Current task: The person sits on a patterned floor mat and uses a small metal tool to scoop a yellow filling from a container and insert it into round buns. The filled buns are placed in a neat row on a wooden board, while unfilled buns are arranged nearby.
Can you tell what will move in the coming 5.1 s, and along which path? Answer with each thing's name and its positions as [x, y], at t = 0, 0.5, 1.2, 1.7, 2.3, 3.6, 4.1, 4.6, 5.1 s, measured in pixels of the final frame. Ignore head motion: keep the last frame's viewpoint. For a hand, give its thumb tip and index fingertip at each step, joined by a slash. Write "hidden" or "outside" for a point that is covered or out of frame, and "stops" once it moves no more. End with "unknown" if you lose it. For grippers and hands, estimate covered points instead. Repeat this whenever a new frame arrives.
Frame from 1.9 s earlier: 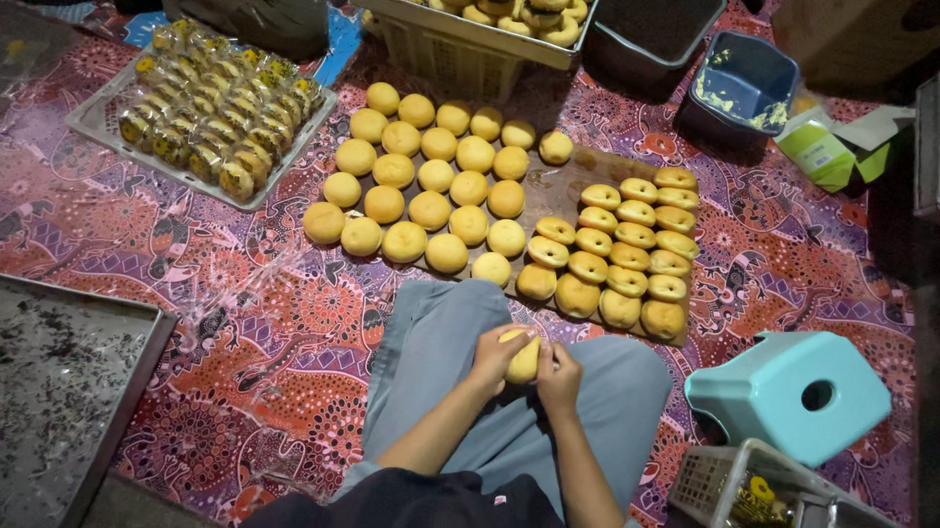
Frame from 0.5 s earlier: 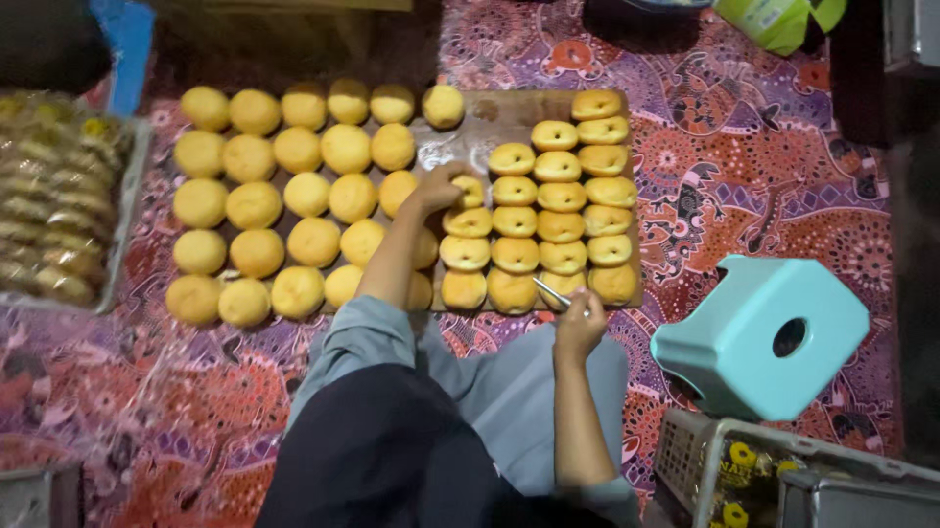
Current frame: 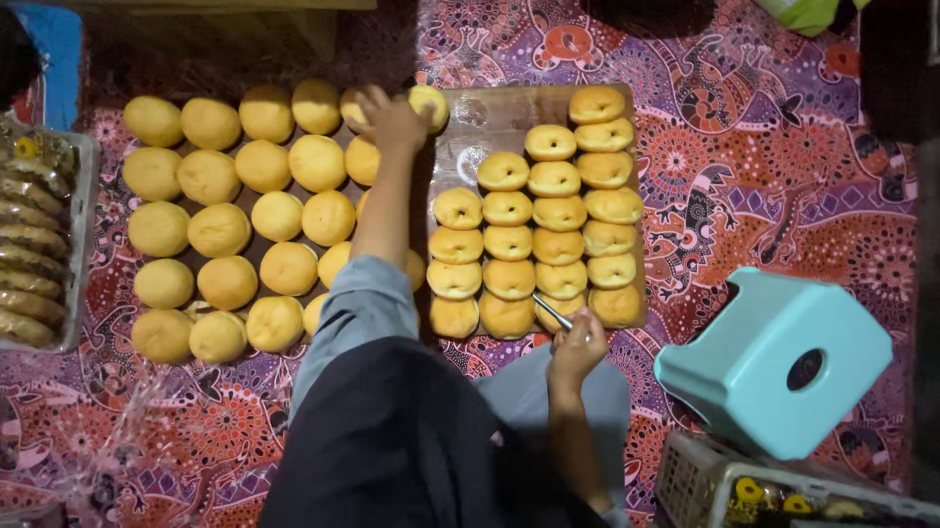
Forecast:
small metal tool: [560, 317] [524, 320] [476, 477] [497, 510] [500, 483] [549, 360] [556, 358] [520, 388] [488, 511]
round golden bun: [426, 109] [429, 296] [426, 492] [452, 514] [451, 519] [452, 194] [468, 192] stops
round pale yellow bun: [397, 331] [397, 331] [397, 331] [397, 331] [397, 331] [397, 331] [397, 331] [413, 362] [427, 476]
left hand: [429, 109]/[402, 99] [416, 287]/[416, 258] [444, 443]/[452, 416] [460, 453]/[468, 439] [464, 463]/[468, 448] [445, 200]/[445, 180] [398, 281]/[395, 280] [426, 374]/[396, 341] [400, 466]/[415, 441]
right hand: [584, 308]/[569, 317] [547, 313]/[534, 323] [486, 458]/[490, 461] [480, 486]/[491, 495] [481, 468]/[491, 477] [574, 351]/[566, 356] [582, 349]/[573, 350] [529, 389]/[531, 390] [498, 510]/[503, 512]

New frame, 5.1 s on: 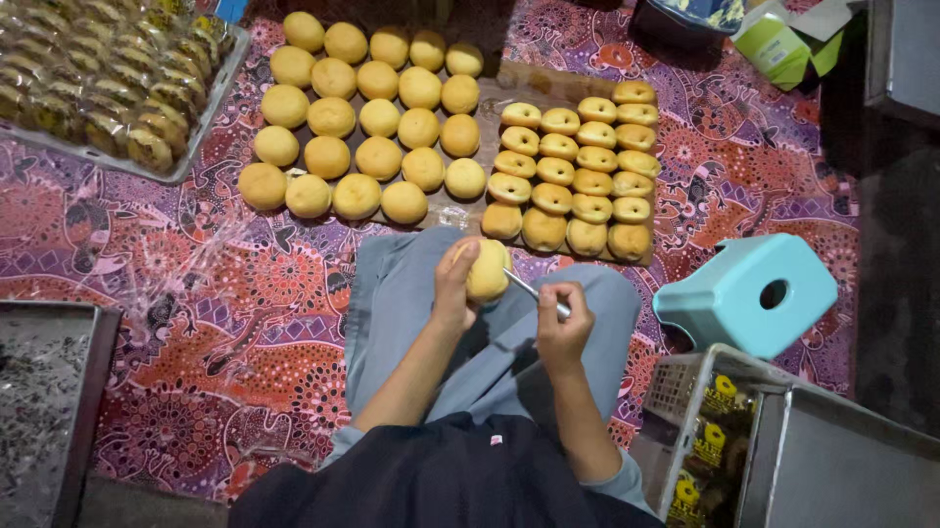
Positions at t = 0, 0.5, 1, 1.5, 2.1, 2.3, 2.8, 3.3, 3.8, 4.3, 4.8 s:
small metal tool: [535, 292] [547, 310] [537, 300] [522, 273] [567, 251] [556, 256] [549, 254] [535, 242] [519, 297] [525, 273] [543, 241]
round pale yellow bun: [486, 270] [508, 301] [498, 304] [492, 283] [483, 208] [488, 208] [478, 219] stops
round pale yellow bun: [466, 179] [466, 179] [466, 179] [466, 179] [466, 179] [466, 179] [484, 172] [467, 226] [484, 286] [491, 270] [506, 239]
left hand: [473, 247]/[482, 241] [516, 276]/[516, 271] [503, 276]/[510, 271] [508, 311]/[488, 265] [479, 232]/[494, 201] [484, 226]/[501, 196] [487, 182]/[464, 154] [452, 207]/[461, 198] [496, 262]/[499, 256] [483, 244]/[489, 242] [506, 261]/[513, 214]
right hand: [544, 288]/[546, 296] [539, 291]/[535, 296] [520, 284]/[519, 295] [512, 256]/[513, 262] [570, 240]/[571, 250] [569, 239]/[570, 248] [563, 237]/[562, 240] [541, 242]/[539, 248] [511, 276]/[513, 285] [527, 255]/[525, 267] [542, 225]/[541, 229]

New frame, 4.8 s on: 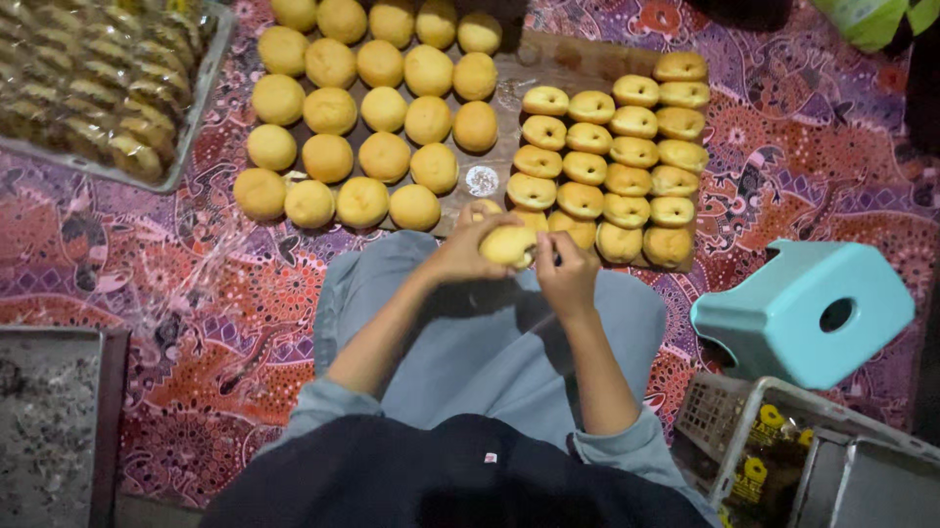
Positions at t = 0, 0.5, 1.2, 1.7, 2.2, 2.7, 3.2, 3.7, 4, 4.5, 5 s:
small metal tool: [548, 255] [593, 245] [567, 232] [525, 257] [528, 293] [531, 282] [537, 271] [558, 243] [595, 240] [594, 231] [548, 224]
round pale yellow bun: [508, 246] [498, 187] [478, 186] stops
round golden-brown bun: [474, 126] [474, 126] [497, 130] [485, 229] [496, 277] [491, 277] [497, 272] [511, 224] [496, 166] [481, 149] [481, 149]
round golden bun: [474, 76] [474, 76] [474, 76] [474, 76] [474, 76] [474, 76] [474, 76] [474, 76] [474, 76] [486, 62] [482, 195]
left hand: [508, 274]/[515, 221] [483, 197]/[494, 169] [513, 137]/[476, 93] [480, 207]/[485, 197] [489, 251]/[498, 248] [486, 249]/[491, 244] [492, 242]/[497, 240] [519, 245]/[516, 199] [489, 170]/[507, 148] [493, 72]/[466, 36] [460, 171]/[473, 166]
right hand: [547, 238]/[546, 240] [616, 234]/[608, 241] [580, 230]/[579, 231] [533, 255]/[538, 259] [516, 276]/[518, 291] [517, 259]/[516, 269] [524, 250]/[525, 262] [580, 228]/[574, 240] [622, 226]/[609, 240] [621, 217]/[607, 232] [558, 223]/[555, 228]

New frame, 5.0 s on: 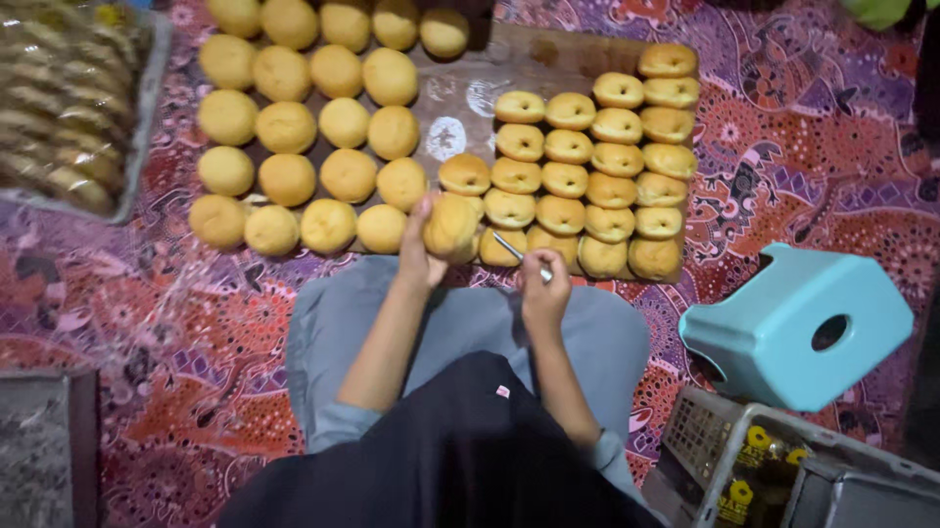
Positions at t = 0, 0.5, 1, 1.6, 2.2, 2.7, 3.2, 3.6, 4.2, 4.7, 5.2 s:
small metal tool: [520, 255] [470, 351] [472, 368] [480, 352] [476, 353] [485, 347] [479, 354] [468, 348] [478, 344] [480, 346] [574, 332]
round golden bun: [451, 226] [449, 311] [454, 328] [455, 316] [451, 320] [459, 316] [451, 315] [444, 318] [445, 319] [456, 322] [385, 297]
left hand: [424, 203]/[439, 195] [446, 318]/[453, 300] [446, 324]/[453, 322] [444, 315]/[449, 312] [442, 315]/[446, 311] [444, 311]/[449, 305] [434, 305]/[443, 301] [427, 302]/[437, 305] [422, 302]/[433, 302] [468, 363]/[447, 307] [397, 332]/[378, 282]
right hand: [530, 254]/[528, 258] [461, 336]/[466, 341] [457, 350]/[462, 356] [475, 336]/[474, 336] [462, 336]/[459, 341] [475, 329]/[477, 332] [467, 334]/[469, 336] [464, 333]/[462, 339] [486, 328]/[481, 335] [485, 327]/[486, 334] [604, 327]/[586, 331]

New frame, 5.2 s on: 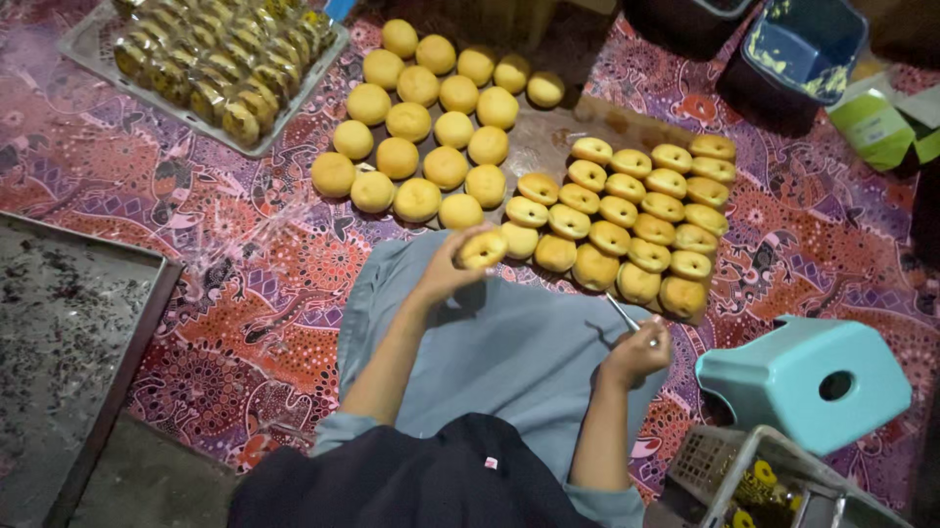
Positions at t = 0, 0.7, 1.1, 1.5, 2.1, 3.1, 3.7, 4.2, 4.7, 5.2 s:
small metal tool: [630, 320] [601, 295] [598, 285] [586, 289] [590, 281] [551, 319] [555, 315] [554, 318] [557, 309] [576, 307]
round golden bun: [482, 249] [539, 166] [563, 159] [551, 160] stops
round golden bun: [545, 89] [545, 89] [545, 89] [546, 92] [555, 159] [525, 283] [523, 293] [518, 302] [524, 298] [554, 281]
left hand: [490, 273]/[485, 231] [546, 180]/[540, 156] [558, 172]/[571, 145] [549, 104]/[536, 91] [551, 163]/[545, 145] [541, 274]/[538, 261] [527, 268]/[527, 269] [529, 277]/[531, 281] [522, 269]/[524, 272] [549, 321]/[553, 264]
right hand: [658, 317]/[640, 321] [624, 289]/[611, 297] [620, 281]/[611, 288] [608, 286]/[602, 292] [609, 275]/[604, 283] [552, 295]/[550, 306] [567, 298]/[563, 308] [549, 296]/[543, 303] [553, 289]/[547, 297] [575, 285]/[572, 292]

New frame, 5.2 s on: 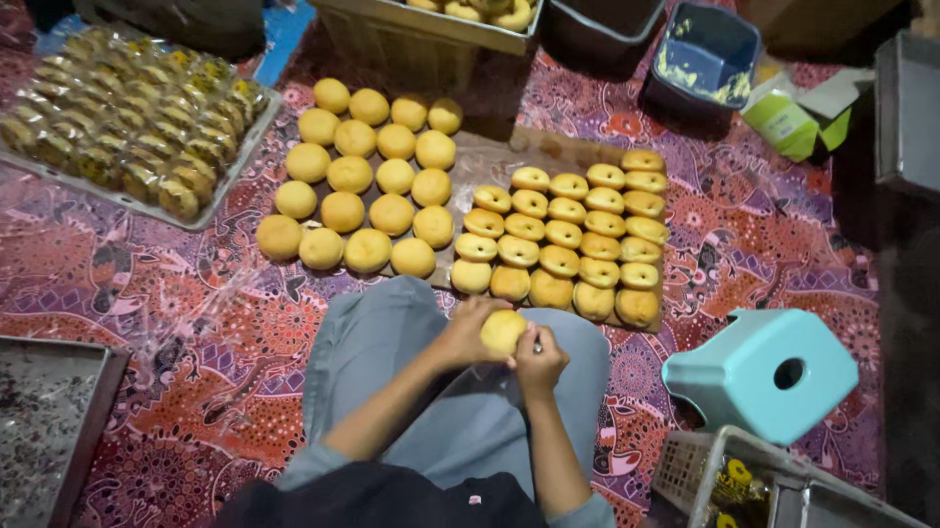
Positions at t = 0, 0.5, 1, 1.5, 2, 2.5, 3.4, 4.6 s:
small metal tool: [536, 346] [546, 330] [545, 321] [545, 316] [524, 313] [510, 322] [530, 332] [522, 400]
round golden bun: [504, 331] [495, 157] [523, 165] stops
round golden bun: [413, 258] [413, 258] [413, 258] [413, 258] [413, 258] [413, 258] [470, 312] [492, 374]
wooden board: [470, 208] [470, 208] [470, 208] [468, 208] [479, 203] [516, 208] [522, 215] [522, 215]
left hand: [511, 364]/[507, 306] [483, 178]/[489, 161] [480, 169]/[483, 147] [269, 184]/[257, 199] [296, 184]/[262, 202] [344, 214]/[319, 223] [457, 293]/[461, 285] [491, 353]/[497, 348]
right hand: [532, 325]/[530, 331] [568, 326]/[557, 336] [566, 315]/[559, 323] [567, 309]/[557, 319] [544, 303]/[535, 316] [528, 310]/[519, 323] [542, 330]/[538, 337] [525, 375]/[522, 387]

